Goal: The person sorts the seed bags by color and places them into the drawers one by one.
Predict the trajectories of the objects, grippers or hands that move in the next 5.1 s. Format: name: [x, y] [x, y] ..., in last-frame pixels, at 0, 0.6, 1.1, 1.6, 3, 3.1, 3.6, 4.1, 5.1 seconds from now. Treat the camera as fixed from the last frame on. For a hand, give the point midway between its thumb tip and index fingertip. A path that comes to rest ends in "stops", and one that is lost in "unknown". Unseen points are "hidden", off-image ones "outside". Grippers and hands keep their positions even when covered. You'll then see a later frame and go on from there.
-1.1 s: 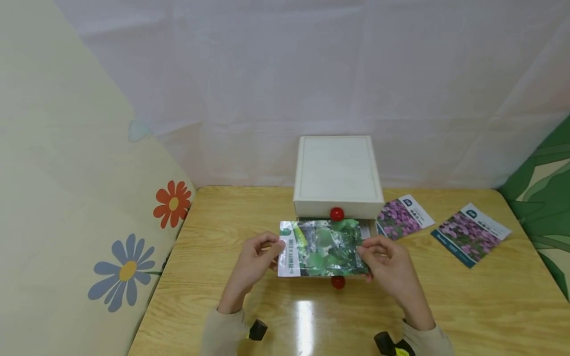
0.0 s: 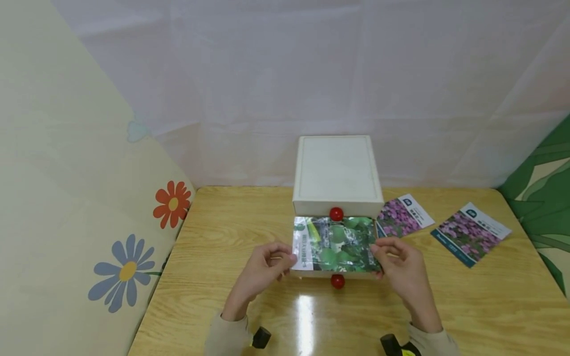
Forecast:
right hand: [362, 245] [365, 245] [368, 251] [368, 250] [366, 251] [366, 251] [366, 252] [368, 257] [365, 246]

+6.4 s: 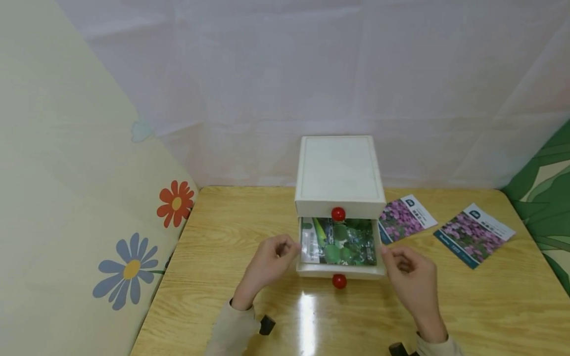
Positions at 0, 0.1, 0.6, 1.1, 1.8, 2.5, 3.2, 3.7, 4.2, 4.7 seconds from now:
white drawer with red knob: [339, 274] [339, 274] [339, 274] [339, 274] [339, 274] [339, 272] [339, 271] [339, 267] [339, 262] [338, 259]
left hand: [290, 251] [290, 246] [282, 218] [285, 197] [291, 196] stops
right hand: [372, 253] [370, 256] [359, 272] [336, 282] [325, 286] [324, 285] [324, 283] [324, 278] [324, 274] [323, 270]

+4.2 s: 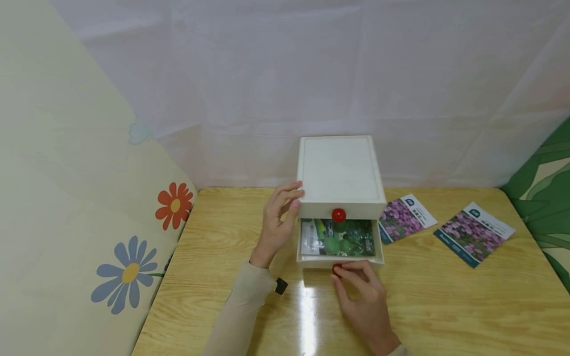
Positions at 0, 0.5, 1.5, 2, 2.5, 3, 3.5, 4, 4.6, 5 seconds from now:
white drawer with red knob: [339, 263] [339, 260] [339, 255] [338, 253] [338, 250] [338, 246] [337, 240] [337, 238] stops
right hand: [324, 275] [324, 271] [324, 266] [324, 264] [324, 260] [323, 256] [322, 250] [323, 248] [323, 246] [323, 243]

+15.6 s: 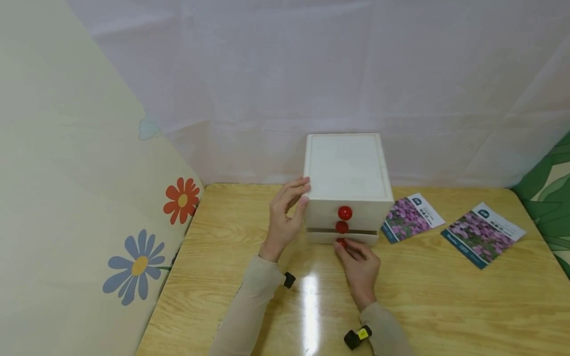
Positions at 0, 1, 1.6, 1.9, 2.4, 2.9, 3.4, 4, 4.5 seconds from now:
white drawer with red knob: [341, 237] [341, 239] [342, 241] [342, 241] [342, 242] [342, 244] [343, 246] [342, 248] [342, 251]
right hand: [331, 242] [331, 244] [331, 246] [332, 248] [331, 249] [332, 251] [331, 253] [331, 258] [332, 261]

